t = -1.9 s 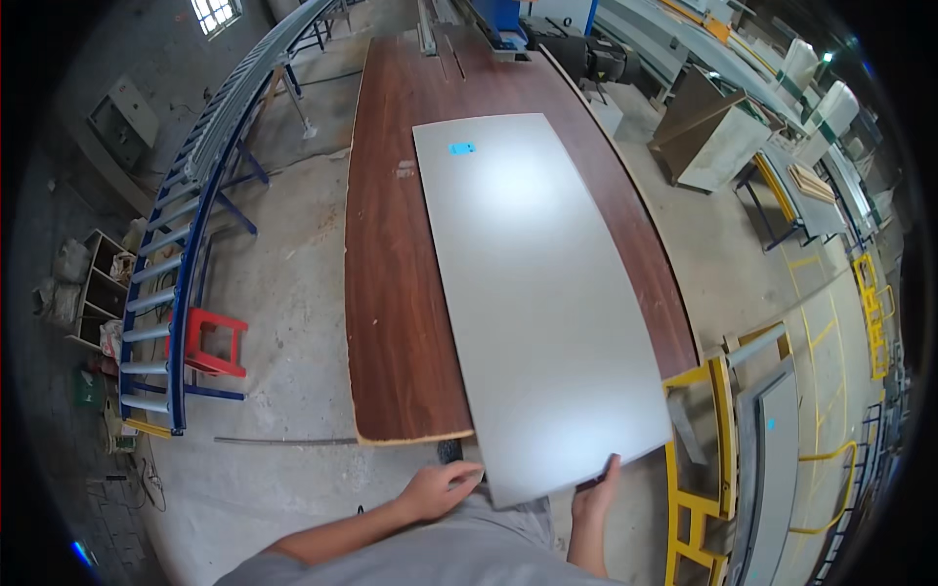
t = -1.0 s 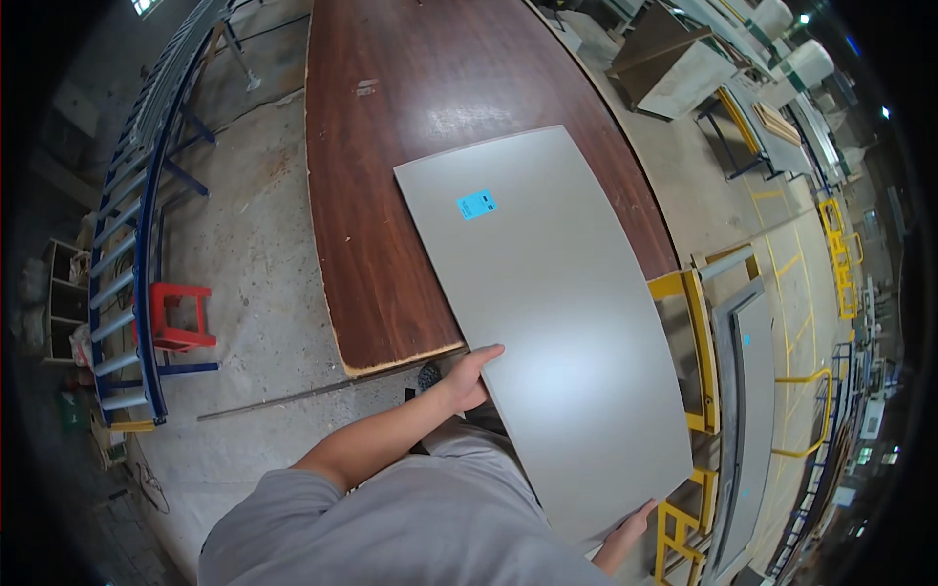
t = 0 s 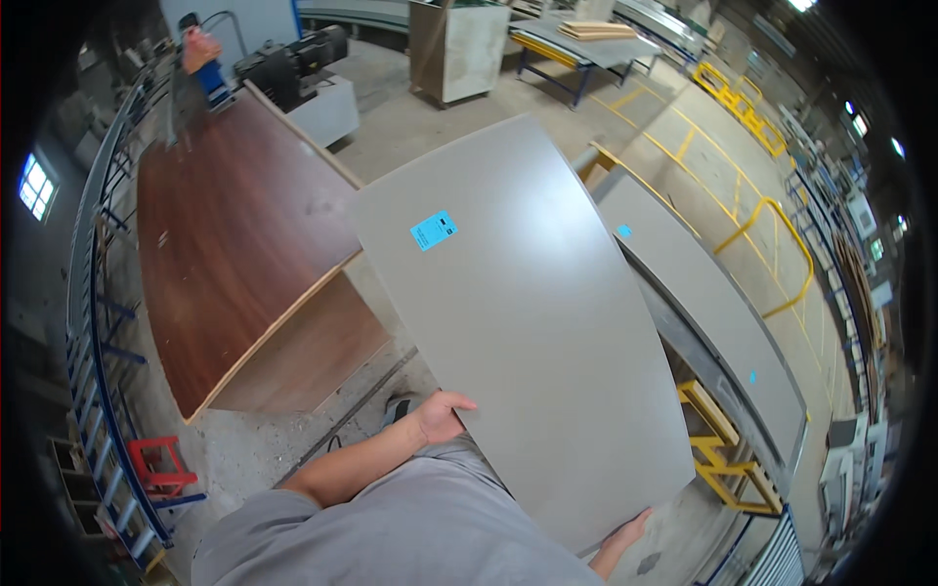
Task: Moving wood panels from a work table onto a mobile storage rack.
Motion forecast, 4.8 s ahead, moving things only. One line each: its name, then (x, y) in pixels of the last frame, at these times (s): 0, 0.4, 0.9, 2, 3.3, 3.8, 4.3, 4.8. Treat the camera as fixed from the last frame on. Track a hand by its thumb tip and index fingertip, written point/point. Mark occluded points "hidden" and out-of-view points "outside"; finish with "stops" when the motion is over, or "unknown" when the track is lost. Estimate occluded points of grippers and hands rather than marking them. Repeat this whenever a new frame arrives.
long gray wood panel with blue label: (535, 322) (639, 321) (704, 271) (682, 277) (677, 264) stops
left hand: (473, 404)/(495, 391) (562, 359)/(574, 357) (637, 302)/(642, 308) (627, 340)/(618, 343) (586, 533)/(581, 530) (520, 561)/(518, 557) (388, 552)/(387, 547) (214, 403)/(207, 394)
right hand: (653, 510)/(638, 503) (684, 504)/(669, 503) (742, 442)/(729, 452) (743, 337)/(733, 345) (632, 405)/(627, 399) (551, 420)/(552, 419) (399, 386)/(396, 383) (334, 324)/(334, 306)

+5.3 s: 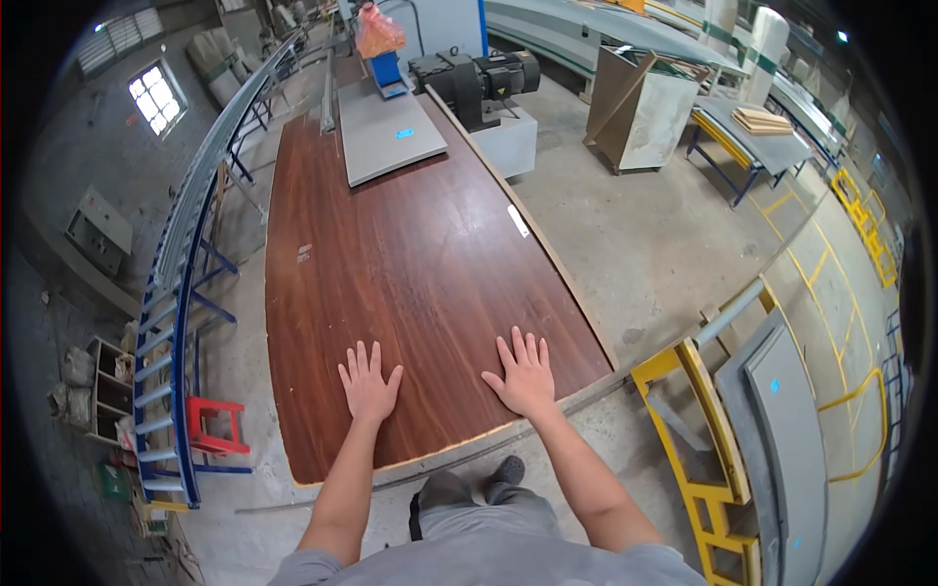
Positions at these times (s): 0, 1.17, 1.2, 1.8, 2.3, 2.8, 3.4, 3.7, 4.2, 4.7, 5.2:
long gray wood panel with blue label: (385, 129) (364, 140) (363, 141) (366, 179) (377, 321) (445, 430) (521, 479) (604, 523) (724, 554) (772, 534) (807, 524)
left hand: (397, 368)/(371, 344) (363, 203)/(344, 197) (362, 205)/(344, 199) (356, 279)/(344, 264) (360, 457)/(359, 445) (474, 549)/(485, 554) (430, 454)/(457, 448) (481, 470)/(516, 465) (680, 519)/(685, 519) (743, 512)/(740, 519) (784, 489)/(782, 496)
right hand: (487, 371)/(504, 335) (440, 181)/(460, 163) (440, 180)/(458, 164) (454, 240)/(471, 226) (508, 416)/(525, 401) (559, 532)/(559, 515) outside outside outside outside unknown

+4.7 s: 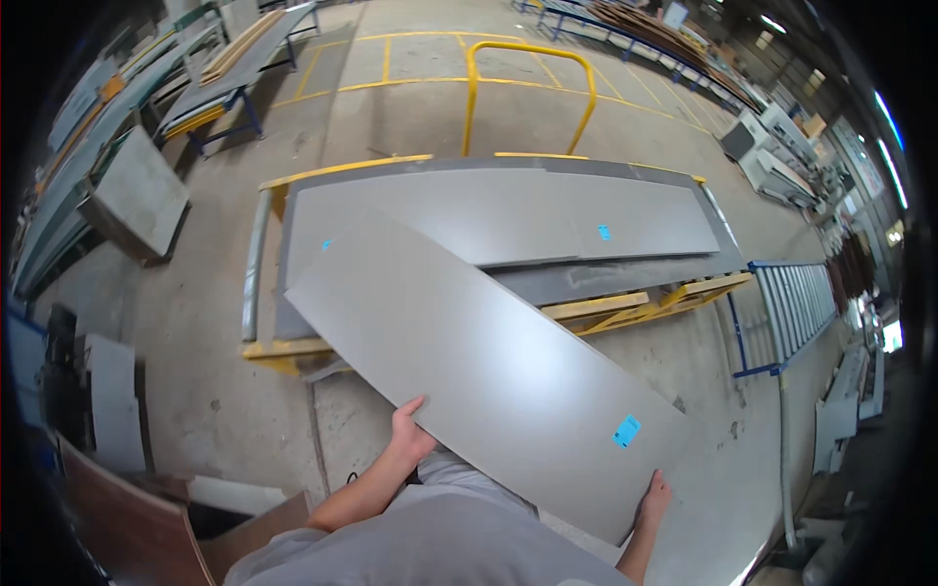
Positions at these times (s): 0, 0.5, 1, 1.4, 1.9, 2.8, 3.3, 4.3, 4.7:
long gray wood panel with blue label: (484, 366) (537, 281) (616, 266) (679, 221) (698, 190) (667, 193) (588, 249) stops
left hand: (422, 395)/(442, 388) (459, 290)/(477, 287) (563, 268)/(573, 266) (640, 255)/(647, 259) (674, 245)/(676, 249) (632, 360)/(631, 367) (641, 360)/(633, 364) (587, 529)/(584, 526) outside
right hand: (660, 470)/(651, 489) (693, 356)/(692, 381) (733, 304)/(730, 319) (776, 298)/(771, 308) (764, 239)/(760, 247) (704, 217)/(703, 223) (669, 253)/(672, 239) (542, 388)/(543, 385) (391, 562)/(383, 553)

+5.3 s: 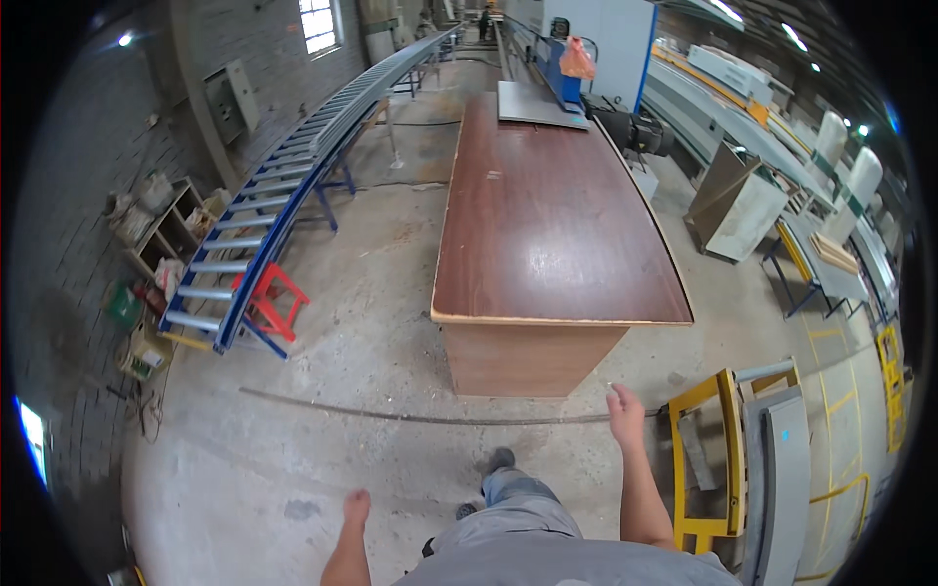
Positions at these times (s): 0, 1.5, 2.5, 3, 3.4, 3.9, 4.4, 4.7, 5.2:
wide gray wood panel with blue label: (535, 105) (535, 105) (548, 127) (549, 134) (542, 148) (529, 197) (532, 231) (529, 237) (530, 271)
left hand: (370, 492)/(372, 496) (517, 212)/(517, 194) (525, 166)/(521, 151) (524, 192)/(522, 173) (515, 236)/(519, 212) (498, 331)/(513, 306) (433, 261)/(435, 262) (428, 238)/(429, 245) (428, 215)/(437, 226)
right hand: (609, 399)/(614, 387) (533, 263)/(542, 254) (532, 265)/(542, 252) (533, 263)/(543, 252) (536, 262)/(548, 253) (536, 303)/(573, 313) (530, 334)/(520, 348) (521, 345)/(508, 359) (573, 376)/(556, 387)

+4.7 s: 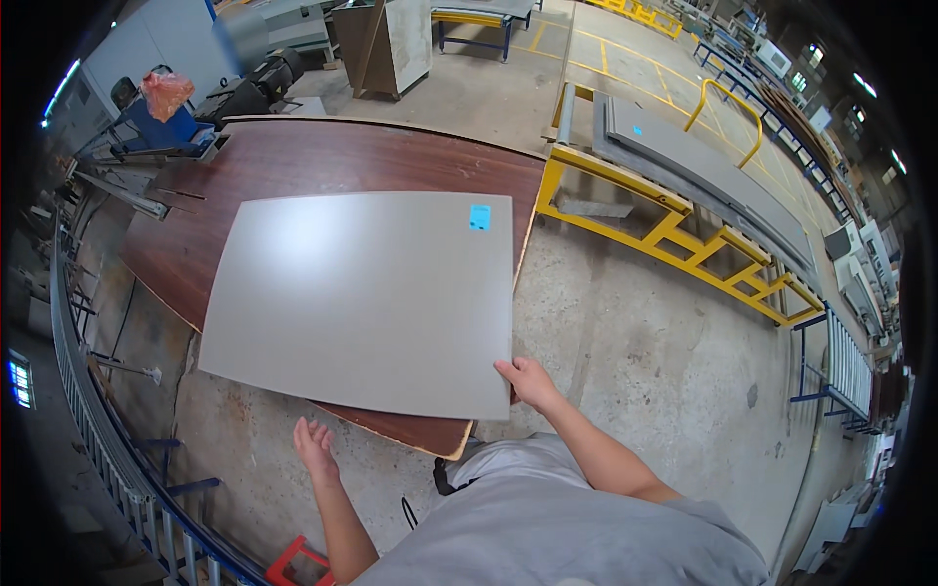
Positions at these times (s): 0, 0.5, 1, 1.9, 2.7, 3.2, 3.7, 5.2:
wide gray wood panel with blue label: (363, 297) (403, 313) (440, 318) (682, 194) (690, 159) (673, 150) (667, 145) (667, 145)
left hand: (300, 422)/(303, 419) (266, 410)/(279, 398) (293, 424)/(297, 414) (601, 187)/(585, 176) (647, 152)/(640, 152) (643, 153)/(640, 157) (639, 173)/(638, 176) (681, 413)/(675, 417)
right hand: (498, 362)/(502, 379) (552, 318)/(545, 336) (581, 337)/(579, 357) (738, 296)/(727, 314) (749, 213)/(749, 231) (728, 184)/(731, 199) (726, 182)/(731, 185) (663, 208)/(658, 208)

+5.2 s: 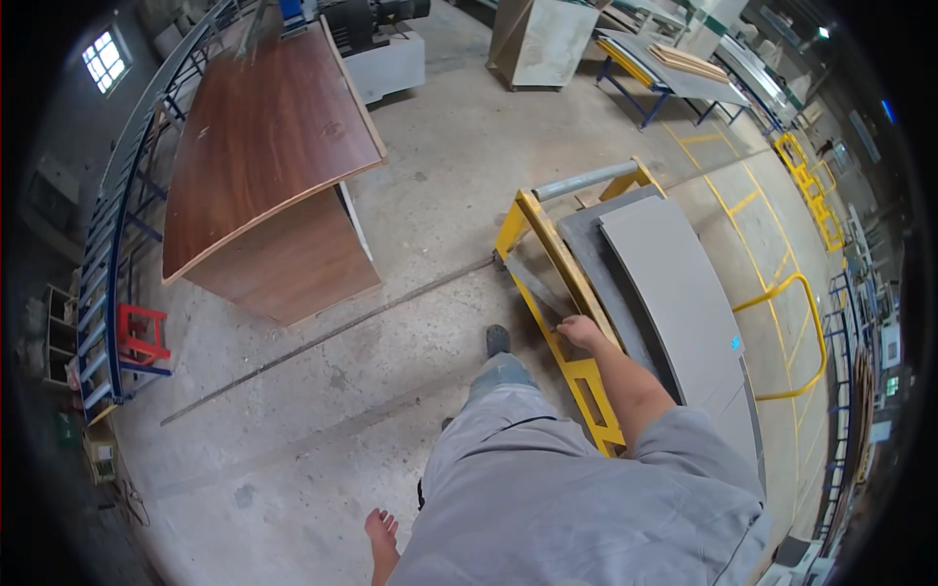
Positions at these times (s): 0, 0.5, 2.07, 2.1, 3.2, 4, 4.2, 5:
left hand: (372, 507)/(373, 506) (335, 371)/(330, 367) (322, 163)/(308, 154) (323, 163)/(308, 154) unknown
right hand: (558, 330)/(562, 328) (592, 273)/(597, 273) (621, 228)/(631, 226) (621, 228)/(631, 225) (616, 231)/(627, 228) (616, 232)/(626, 230) (623, 226)/(633, 229) (616, 234)/(623, 232)

